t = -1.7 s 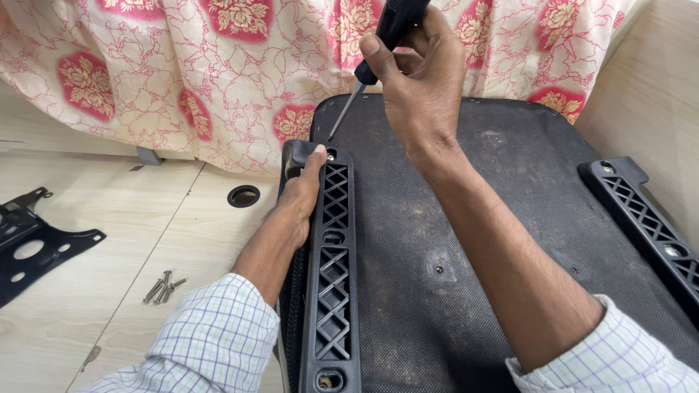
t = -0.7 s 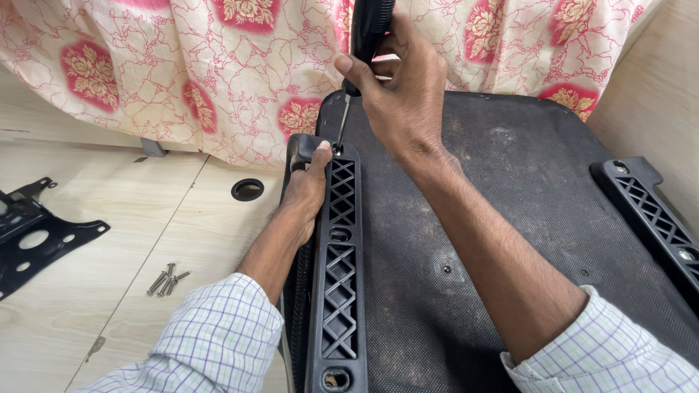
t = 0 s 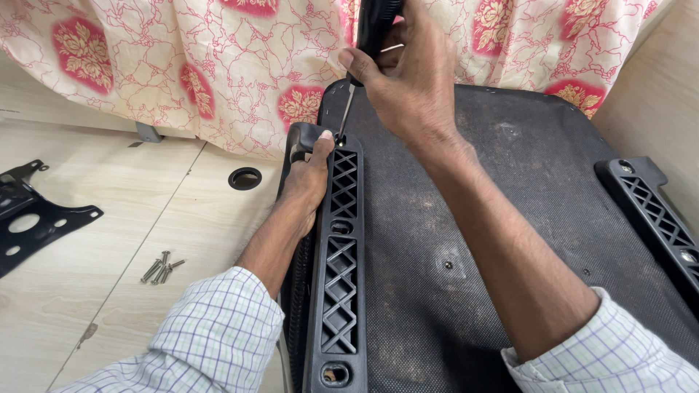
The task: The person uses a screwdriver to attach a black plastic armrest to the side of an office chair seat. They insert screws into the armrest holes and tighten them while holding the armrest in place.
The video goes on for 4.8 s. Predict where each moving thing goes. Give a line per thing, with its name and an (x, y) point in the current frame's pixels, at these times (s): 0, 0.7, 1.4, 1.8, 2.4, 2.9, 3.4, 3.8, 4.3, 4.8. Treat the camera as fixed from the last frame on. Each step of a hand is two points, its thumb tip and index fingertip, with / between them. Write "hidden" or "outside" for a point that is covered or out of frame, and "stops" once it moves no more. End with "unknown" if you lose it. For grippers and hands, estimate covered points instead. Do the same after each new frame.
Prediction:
black-handled screwdriver: (358, 72) (352, 69) (354, 66) (354, 68) (351, 68) (354, 66) (360, 52) (355, 58) (349, 60) (356, 62)
left hand: (328, 134)/(321, 165) (330, 134)/(321, 167) (348, 155)/(337, 121) (356, 152)/(345, 134) (354, 157)/(339, 130) (355, 159)/(328, 118) (350, 152)/(318, 109) (353, 154)/(323, 113) (350, 156)/(334, 123) (350, 155)/(334, 122)
right hand: (349, 50)/(380, 3) (340, 46)/(372, 6) (349, 53)/(373, 1) (346, 53)/(364, 23) (336, 51)/(357, 35) (346, 51)/(367, 14) (341, 29)/(360, 16) (341, 35)/(360, 12) (348, 41)/outside (337, 34)/(361, 16)

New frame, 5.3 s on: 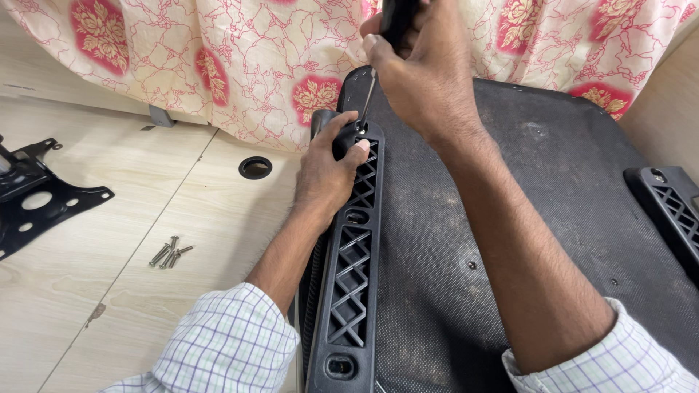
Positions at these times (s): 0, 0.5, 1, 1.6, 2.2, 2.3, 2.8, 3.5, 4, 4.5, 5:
right hand: (375, 38)/(398, 3) (361, 32)/(388, 14) (381, 25)/(391, 9) (389, 30)/(392, 22) (365, 24)/(387, 21) (383, 26)/(392, 28) (379, 7)/(390, 11) outside/(391, 14) outside/(400, 30) outside outside

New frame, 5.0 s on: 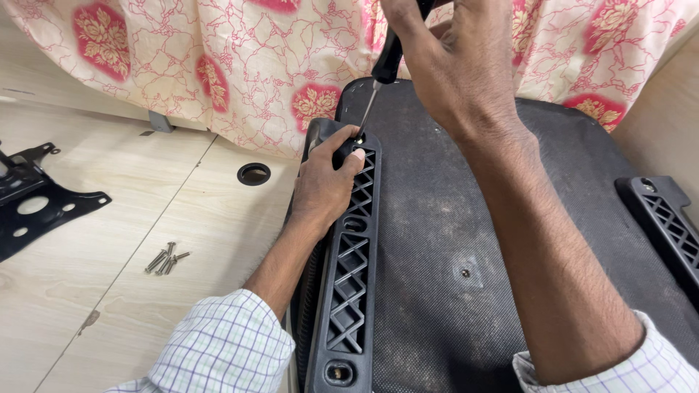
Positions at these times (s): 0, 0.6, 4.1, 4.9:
left hand: (363, 156)/(355, 134) (362, 157)/(355, 134) (368, 165)/(368, 180) (365, 166)/(368, 184)
right hand: (404, 1)/outside outside unknown

